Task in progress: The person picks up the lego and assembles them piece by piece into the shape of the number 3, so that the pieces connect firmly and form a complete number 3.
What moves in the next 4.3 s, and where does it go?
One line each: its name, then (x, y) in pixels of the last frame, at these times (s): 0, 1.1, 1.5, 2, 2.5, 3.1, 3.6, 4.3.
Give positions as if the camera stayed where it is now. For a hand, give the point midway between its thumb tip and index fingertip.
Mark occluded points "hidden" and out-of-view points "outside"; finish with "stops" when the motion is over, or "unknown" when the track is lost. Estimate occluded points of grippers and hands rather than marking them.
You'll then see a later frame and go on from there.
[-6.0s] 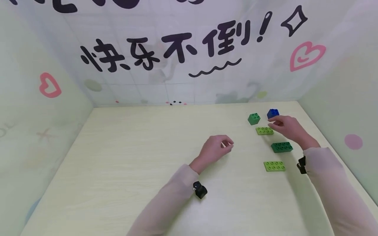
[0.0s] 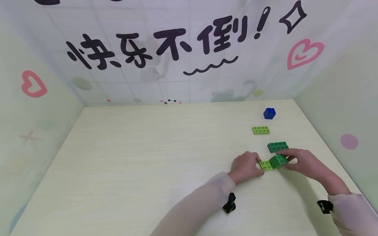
right hand: (274, 161) (272, 163) (278, 155) (280, 141) (275, 145) (273, 146) (277, 147) (277, 148)

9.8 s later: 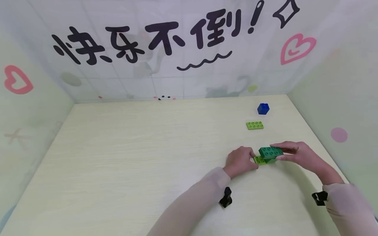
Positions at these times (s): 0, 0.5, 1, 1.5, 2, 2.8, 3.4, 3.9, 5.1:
right hand: (268, 152) (268, 152) (267, 152) (267, 153) (267, 154) (268, 143) (267, 116) (265, 106) (257, 107)

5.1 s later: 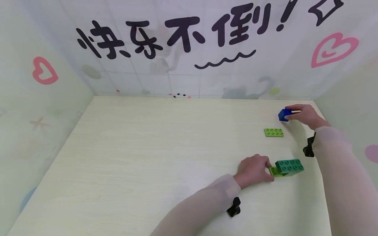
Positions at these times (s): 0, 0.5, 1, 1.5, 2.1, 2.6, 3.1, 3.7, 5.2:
blue square 2x2 lego brick: (285, 115) (285, 115) (286, 115) (293, 113) (290, 111) (290, 115) (289, 122) (289, 132) (300, 155)
right hand: (279, 112) (280, 111) (282, 111) (288, 109) (285, 107) (284, 112) (285, 119) (283, 129) (295, 152)

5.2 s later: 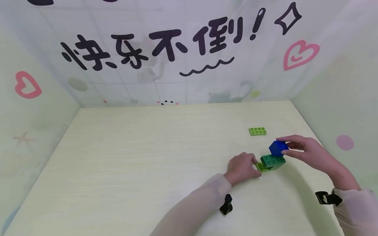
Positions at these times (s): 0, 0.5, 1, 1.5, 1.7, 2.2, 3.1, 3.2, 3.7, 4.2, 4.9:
blue square 2x2 lego brick: (278, 148) (282, 153) stops
right hand: (274, 146) (278, 150) (282, 151) (281, 151) (280, 152) (278, 153) (279, 151) (279, 149) (279, 138) (269, 134) (263, 126)

